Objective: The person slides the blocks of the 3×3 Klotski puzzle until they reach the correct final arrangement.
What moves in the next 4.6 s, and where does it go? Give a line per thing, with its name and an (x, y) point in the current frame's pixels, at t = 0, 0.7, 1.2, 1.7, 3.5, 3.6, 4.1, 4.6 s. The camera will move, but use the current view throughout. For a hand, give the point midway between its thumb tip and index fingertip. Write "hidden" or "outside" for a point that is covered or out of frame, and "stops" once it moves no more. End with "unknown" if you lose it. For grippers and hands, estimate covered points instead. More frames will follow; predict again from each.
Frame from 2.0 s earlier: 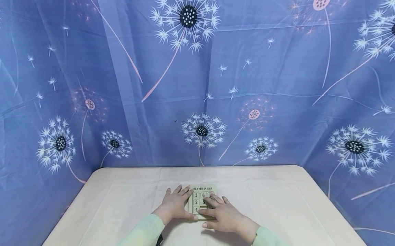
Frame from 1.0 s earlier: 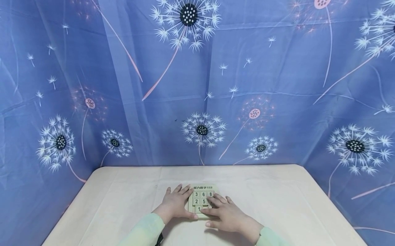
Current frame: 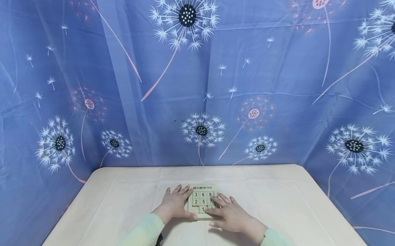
right hand: (209, 218) (210, 219) (208, 214) (204, 210) (202, 211) stops

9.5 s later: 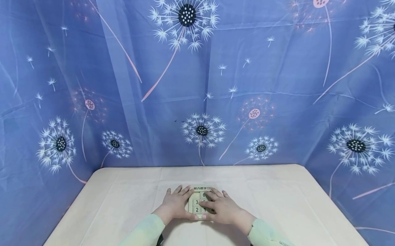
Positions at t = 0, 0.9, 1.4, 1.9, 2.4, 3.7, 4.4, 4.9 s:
right hand: (203, 211) (208, 202) unknown

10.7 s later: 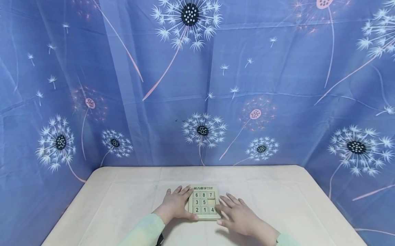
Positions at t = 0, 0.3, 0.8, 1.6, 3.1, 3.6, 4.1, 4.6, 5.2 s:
right hand: (218, 213) (217, 220) (217, 221) (216, 215) (211, 221) (210, 222) unknown

